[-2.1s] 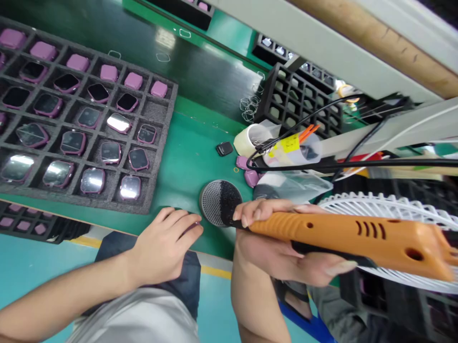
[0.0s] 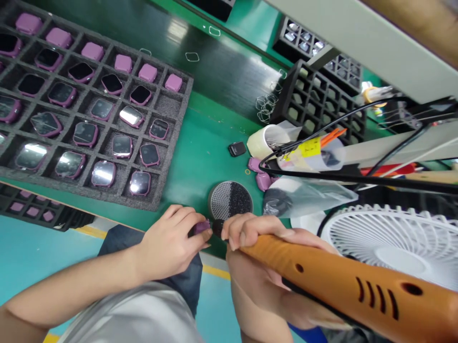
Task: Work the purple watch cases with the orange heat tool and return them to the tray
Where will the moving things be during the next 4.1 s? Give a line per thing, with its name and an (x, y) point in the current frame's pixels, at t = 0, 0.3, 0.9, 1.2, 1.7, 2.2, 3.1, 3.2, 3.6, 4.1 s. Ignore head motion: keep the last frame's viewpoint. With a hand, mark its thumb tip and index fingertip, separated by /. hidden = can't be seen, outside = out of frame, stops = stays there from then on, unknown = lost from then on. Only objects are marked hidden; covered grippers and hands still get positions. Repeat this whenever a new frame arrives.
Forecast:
orange electric hand tool: (336, 280) (354, 275) (359, 249) (392, 287) (355, 277) (339, 285) (356, 244) (355, 243) (379, 283) (352, 270)
left hand: (206, 241)/(209, 233) (207, 242)/(209, 232) (196, 239)/(207, 233) (201, 236)/(209, 232) (202, 236)/(208, 230) (203, 236)/(208, 232) (200, 241)/(208, 227) (197, 239)/(208, 228) (204, 239)/(209, 230) (204, 240)/(209, 230)
right hand: outside/(290, 238) (420, 334)/(305, 234) (376, 279)/(309, 215) outside/(339, 243) outside/(305, 238) outside/(289, 237) (400, 289)/(306, 213) (393, 282)/(304, 211) outside/(323, 238) (427, 336)/(300, 230)

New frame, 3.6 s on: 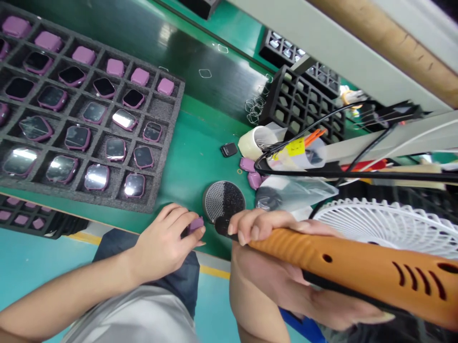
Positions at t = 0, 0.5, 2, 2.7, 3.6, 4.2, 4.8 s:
orange electric hand tool: (354, 268) (332, 258) (372, 276) (363, 235) (332, 227) (332, 248) (310, 251)
purple watch case: (193, 226) (194, 226) (167, 104) hidden (161, 107) stops
purple watch case: (166, 86) (166, 86) (166, 86) hidden (192, 219) (192, 222) (191, 222)
left hand: (200, 239)/(204, 230) (200, 239)/(204, 230) (154, 113)/(174, 91) (179, 96)/(168, 68) (194, 229)/(201, 222) (195, 231)/(201, 228) (193, 231)/(203, 228)
right hand: (438, 330)/(306, 230) (395, 311)/(286, 224) (406, 341)/(315, 237) (368, 257)/(324, 206) (338, 255)/(297, 207) (362, 295)/(287, 217) (345, 298)/(271, 220)

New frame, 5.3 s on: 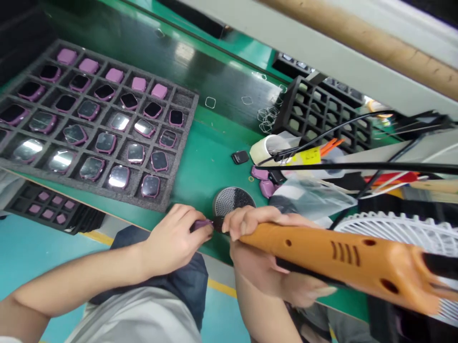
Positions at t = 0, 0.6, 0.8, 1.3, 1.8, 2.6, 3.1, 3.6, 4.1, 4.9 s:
orange electric hand tool: (322, 254) (373, 257) (356, 247) (343, 245) (362, 272) (322, 264) (360, 270) (340, 239) (359, 268) (329, 263)
left hand: (207, 234)/(211, 229) (203, 240)/(210, 223) (199, 239)/(209, 229) (204, 242)/(210, 234) (206, 243)/(209, 235) (209, 244)/(211, 235) (208, 246)/(210, 234) (203, 239)/(210, 235) (208, 241)/(211, 234) (209, 241)/(211, 234)
right hand: (374, 311)/(286, 226) (401, 298)/(324, 228) (378, 282)/(312, 221) (358, 276)/(300, 219) (416, 329)/(316, 235) outside/(282, 231) (399, 311)/(304, 230) (360, 268)/(300, 214) (440, 335)/(314, 231) (382, 315)/(284, 230)

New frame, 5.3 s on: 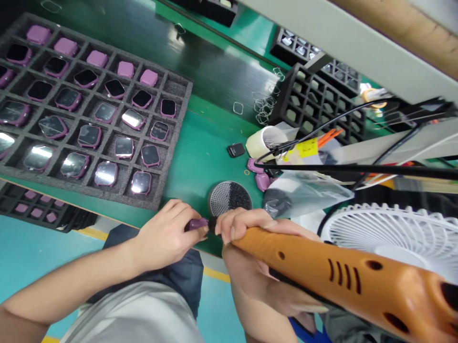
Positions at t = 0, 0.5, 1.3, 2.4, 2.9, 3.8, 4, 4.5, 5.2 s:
orange electric hand tool: (319, 270) (348, 237) (347, 261) (317, 263) (392, 275) (357, 239) (355, 234) (328, 219) (333, 224)
purple watch case: (198, 224) (196, 221) (197, 224) (198, 223) (190, 176) (176, 87) stops
purple watch case: (149, 77) (149, 77) (149, 77) (149, 77) (149, 77) hidden hidden (181, 140) (190, 217)
left hand: (204, 235)/(204, 231) (200, 237)/(205, 226) (202, 239)/(207, 231) (204, 238)/(207, 231) (182, 187)/(201, 179) unknown
right hand: (357, 314)/(275, 231) (391, 274)/(302, 207) outside/(300, 225) (369, 322)/(267, 223) (440, 342)/(328, 235) (347, 265)/(322, 215) (353, 249)/(330, 213) (347, 242)/(306, 197) (347, 244)/(305, 199)

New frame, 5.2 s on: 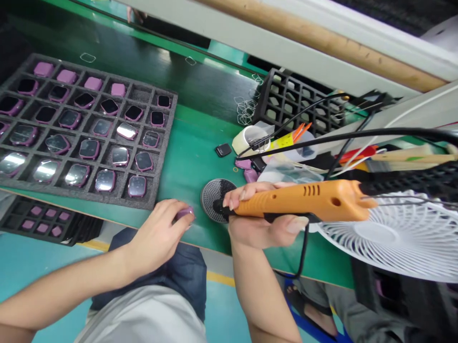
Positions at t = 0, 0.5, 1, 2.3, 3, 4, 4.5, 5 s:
orange electric hand tool: (296, 201) (322, 220) (287, 217) (299, 203) (294, 200) (288, 225) (272, 230) (301, 209)
left hand: (187, 225)/(195, 218) (193, 227)/(201, 223) (192, 229)/(201, 225) (193, 232)/(201, 221) (196, 233)/(201, 224) (198, 234)/(200, 224) (198, 233)/(201, 225) (193, 235)/(202, 225)
right hand: (302, 215)/(276, 184) (344, 247)/(294, 194) (307, 246)/(263, 197) (322, 224)/(277, 187) (316, 224)/(274, 187) (367, 280)/(257, 204) (304, 265)/(245, 206) (330, 236)/(275, 194)

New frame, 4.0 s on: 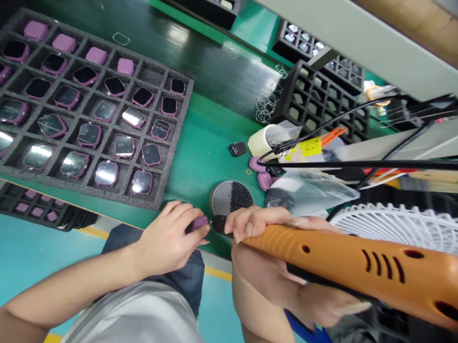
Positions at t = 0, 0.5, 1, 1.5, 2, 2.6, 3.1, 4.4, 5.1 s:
orange electric hand tool: (341, 261) (325, 269) (356, 240) (347, 235) (371, 256) (350, 275) (340, 272) (361, 236) (342, 230)
left hand: (204, 238)/(207, 228) (204, 238)/(208, 229) (198, 238)/(209, 229) (194, 235)/(207, 231) (196, 234)/(209, 230) (196, 234)/(209, 231) (196, 235)/(210, 231) stops
right hand: outside/(298, 227) (377, 329)/(283, 230) (398, 281)/(318, 214) (369, 264)/(307, 208) (428, 308)/(320, 220) outside/(308, 235) (447, 341)/(303, 236) (377, 258)/(322, 206) (369, 254)/(307, 202)

